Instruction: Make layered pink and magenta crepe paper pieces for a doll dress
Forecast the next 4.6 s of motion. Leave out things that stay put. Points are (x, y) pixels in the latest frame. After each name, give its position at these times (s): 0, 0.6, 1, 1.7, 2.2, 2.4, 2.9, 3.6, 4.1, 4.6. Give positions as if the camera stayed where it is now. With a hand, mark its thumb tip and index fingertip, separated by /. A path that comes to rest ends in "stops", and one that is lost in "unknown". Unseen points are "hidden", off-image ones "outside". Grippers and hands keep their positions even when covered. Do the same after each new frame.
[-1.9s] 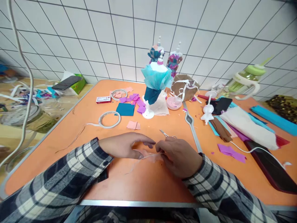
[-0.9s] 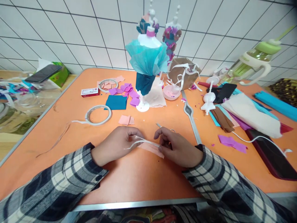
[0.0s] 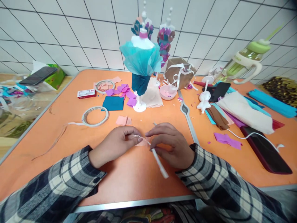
pale pink crepe paper strip: (142, 142) (139, 142) (137, 138) (138, 134) (144, 143) (145, 145) (144, 146) (143, 143) (144, 139) (139, 141)
white tape backing strip: (156, 157) (156, 134) (158, 130) (163, 125) (184, 98) hidden hidden hidden hidden hidden
left hand: (143, 139)/(141, 142) (143, 140)/(135, 146) (141, 136)/(135, 142) (136, 134)/(130, 140) (140, 140)/(138, 143) (141, 142)/(139, 145) (143, 143)/(142, 146) (140, 137)/(138, 142) (138, 136)/(139, 137) (126, 140)/(127, 135)
right hand: (151, 146)/(152, 149) (158, 133)/(160, 133) (162, 128)/(163, 127) (168, 121)/(167, 122) (175, 125)/(169, 105) (168, 124)/(160, 112) (146, 145)/(147, 143) (149, 142)/(151, 146) (156, 132)/(156, 136) (157, 135)/(152, 134)

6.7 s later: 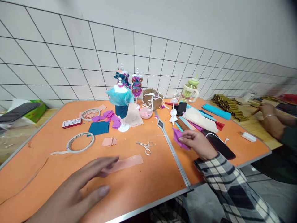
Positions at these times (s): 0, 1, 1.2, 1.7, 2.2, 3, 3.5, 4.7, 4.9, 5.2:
magenta crepe paper strip: (180, 139) (117, 149) (118, 145) (119, 154) (121, 151) (123, 159) (121, 160) (123, 157) (126, 155) (125, 155)
left hand: (114, 179)/(119, 150) (115, 149)/(118, 143) (113, 156)/(118, 148) (104, 162)/(119, 145) (108, 149)/(116, 147) (114, 160)/(108, 163) (110, 160)/(106, 162) (111, 173)/(115, 149) (124, 192)/(129, 160) (121, 195)/(126, 162)
right hand: (176, 138)/(177, 139) (117, 150)/(116, 148) (120, 153)/(123, 148) (125, 162)/(123, 151) (129, 164)/(125, 152) (132, 158)/(133, 151) (130, 160)/(133, 154) (131, 158)/(132, 154) (132, 157)/(130, 151) (133, 152)/(131, 148)

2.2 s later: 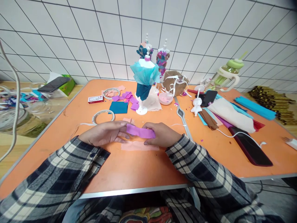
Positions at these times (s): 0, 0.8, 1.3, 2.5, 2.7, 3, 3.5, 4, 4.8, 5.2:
pale pink crepe paper strip: (140, 147) (140, 147) (140, 147) (140, 147) (144, 144) (144, 142) (140, 145) (137, 147) (133, 145) (134, 138)
magenta crepe paper strip: (140, 132) (141, 139) (138, 140) (139, 138) (142, 137) (141, 136) (137, 139) (137, 140) (152, 144) (136, 146)
left hand: (128, 127)/(134, 127) (131, 139)/(126, 141) (127, 138)/(123, 139) (129, 150)/(134, 129) (139, 168)/(146, 141) (136, 170)/(143, 143) (126, 172)/(136, 148) (126, 171)/(134, 144) (123, 148)/(127, 140) (121, 138)/(118, 143)
right hand: (145, 145)/(142, 133) (148, 140)/(150, 134) (145, 141)/(149, 136) (147, 140)/(147, 136) (148, 139)/(146, 133) (149, 135)/(148, 131) (150, 135)/(147, 135) (147, 145)/(145, 143) (146, 144)/(145, 146) (149, 134)/(148, 138)

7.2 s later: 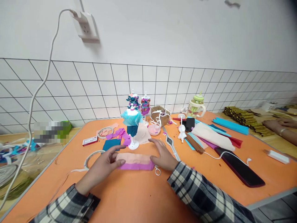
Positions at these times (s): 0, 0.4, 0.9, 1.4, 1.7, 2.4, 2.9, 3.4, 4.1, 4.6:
pale pink crepe paper strip: (134, 159) (135, 150) (140, 141) (129, 143) (135, 136) (137, 132) (137, 133) (138, 132) stops
magenta crepe paper strip: (135, 167) (139, 160) (144, 149) (133, 155) (138, 148) (141, 144) (138, 144) (138, 143) (138, 140) (138, 143)
mini mannequin with teal paper dress: (133, 125) (133, 125) (131, 124) (135, 127) (136, 131) (136, 131) (134, 130) (128, 128) (123, 124) (123, 126)
left hand: (127, 159)/(126, 148) (131, 151)/(130, 138) (138, 124)/(136, 123) (136, 132)/(137, 136) (133, 158)/(142, 140) (132, 128)/(139, 139) (130, 127)/(133, 134) (125, 126)/(130, 134) (118, 123)/(129, 130) (116, 127)/(131, 130)
right hand: (148, 159)/(146, 145) (133, 158)/(136, 155) (143, 147)/(144, 146) (131, 146)/(135, 138) (140, 139)/(148, 133) (141, 135)/(149, 132) (142, 134)/(149, 131) (143, 139)/(146, 128) (148, 133)/(151, 132) (150, 136)/(152, 132)

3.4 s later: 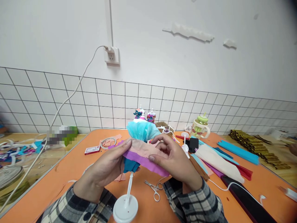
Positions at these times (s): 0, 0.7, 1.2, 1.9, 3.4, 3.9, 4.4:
pale pink crepe paper strip: (144, 149) (142, 146) (143, 148) (144, 144) hidden (128, 170) (121, 151)
magenta crepe paper strip: (143, 161) (143, 158) (144, 160) (146, 155) (150, 187) (128, 183) (122, 160)
mini mannequin with teal paper dress: (137, 145) (133, 141) (133, 143) (137, 141) hidden hidden (114, 137)
left hand: (134, 142)/(137, 151) (128, 139)/(136, 146) (126, 142)/(138, 146) (128, 140)/(139, 139) unknown
right hand: (148, 157)/(152, 145) (154, 152)/(156, 151) (156, 155)/(157, 150) (159, 144)/(159, 142) (137, 168)/(145, 168) (136, 182)/(135, 142) (131, 163)/(131, 159)

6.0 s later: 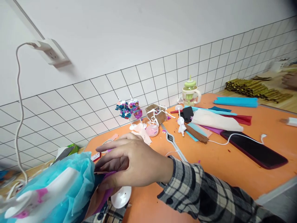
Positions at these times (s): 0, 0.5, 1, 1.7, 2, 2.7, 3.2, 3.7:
pale pink crepe paper strip: (97, 199) (99, 180) (112, 159) (109, 162) (109, 165) (105, 157) (104, 158) (107, 161)
magenta crepe paper strip: (108, 192) (106, 182) (121, 160) (114, 170) (111, 174) (108, 164) (108, 162) (111, 166)
mini mannequin with teal paper dress: hidden (90, 168) (102, 155) (103, 156) (104, 158) (97, 154) (96, 153) (101, 153)
right hand: (94, 188)/(92, 172) (104, 167)/(99, 160) (115, 151)/(111, 142) (116, 156)/(111, 148) (116, 159)/(110, 151) (113, 154)/(113, 150) (111, 154)/(114, 145) (115, 151)/(116, 148)

